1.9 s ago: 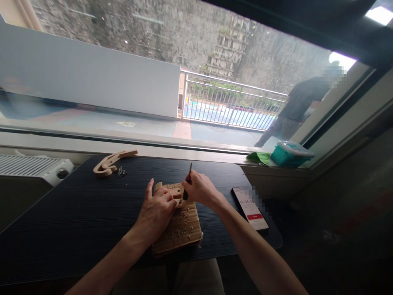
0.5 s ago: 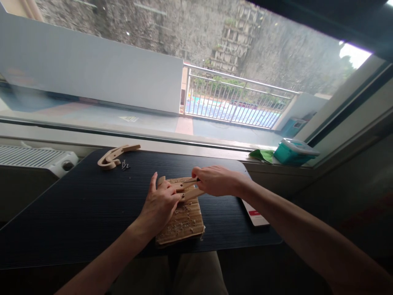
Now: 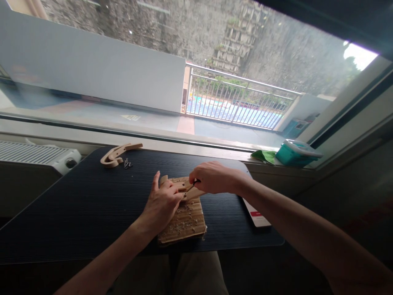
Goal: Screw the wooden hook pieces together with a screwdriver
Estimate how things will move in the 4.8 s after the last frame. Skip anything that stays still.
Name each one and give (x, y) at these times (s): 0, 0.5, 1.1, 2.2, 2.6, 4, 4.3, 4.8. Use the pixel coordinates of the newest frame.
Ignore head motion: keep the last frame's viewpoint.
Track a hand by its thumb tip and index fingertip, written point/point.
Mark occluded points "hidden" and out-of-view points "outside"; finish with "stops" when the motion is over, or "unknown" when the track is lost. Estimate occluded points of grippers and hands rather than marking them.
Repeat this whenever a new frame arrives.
black-handled screwdriver: (193, 184) (191, 186) (187, 185) (185, 189) hidden (187, 182) stops
right hand: (198, 183)/(194, 189) (198, 184)/(190, 189) (192, 182)/(185, 187) (188, 184)/(187, 189) (184, 189)/(183, 194) (194, 178)/(189, 183) (194, 179)/(192, 182) (193, 177)/(188, 180)

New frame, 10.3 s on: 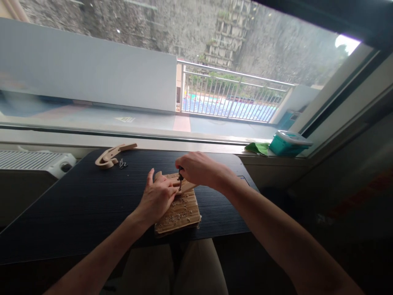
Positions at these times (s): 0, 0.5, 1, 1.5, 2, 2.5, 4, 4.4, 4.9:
black-handled screwdriver: (181, 176) (185, 174) (181, 178) (184, 176) (180, 177) (179, 184) (181, 182) (183, 177) (183, 177)
right hand: (183, 169)/(181, 172) (189, 169)/(184, 170) (184, 174)/(180, 173) (185, 171)/(187, 173) (183, 173)/(178, 175) (180, 183)/(180, 181) (182, 179)/(177, 174) (187, 174)/(182, 176) (187, 177)/(179, 175)

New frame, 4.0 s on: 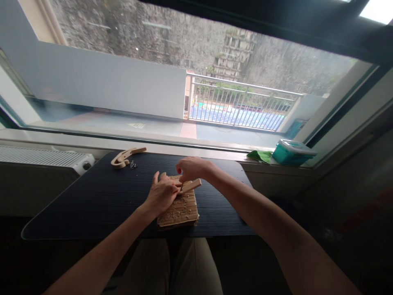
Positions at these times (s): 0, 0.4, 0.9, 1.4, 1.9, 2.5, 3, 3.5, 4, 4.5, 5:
black-handled screwdriver: (182, 182) (184, 178) (184, 178) (184, 178) (184, 176) (183, 177) (183, 177) (193, 168) (189, 191) (188, 194) (187, 193)
right hand: (184, 179)/(180, 175) (188, 175)/(184, 177) (188, 177)/(181, 176) (186, 176)/(185, 177) (187, 173)/(182, 175) (187, 173)/(181, 176) (181, 172)/(181, 174) (194, 169)/(195, 171) (188, 197)/(189, 198) (188, 199)/(191, 199) (190, 200)/(190, 197)

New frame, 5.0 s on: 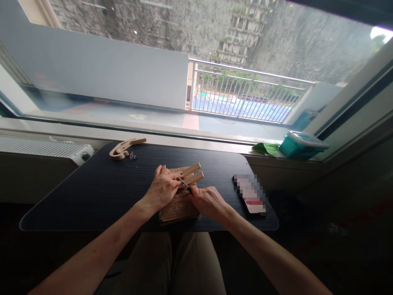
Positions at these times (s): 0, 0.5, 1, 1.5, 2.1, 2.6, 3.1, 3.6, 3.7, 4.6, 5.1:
black-handled screwdriver: (188, 187) (193, 177) (190, 171) (185, 168) (184, 167) (183, 168) stops
right hand: (191, 194)/(191, 190) (193, 180)/(192, 177) (185, 172)/(187, 171) (181, 167)/(182, 166) (181, 165)/(179, 158) (179, 166)/(176, 160) (185, 168)/(179, 158) (183, 164)/(177, 155) (184, 164)/(178, 156) (182, 163)/(184, 163) (182, 165)/(183, 166)

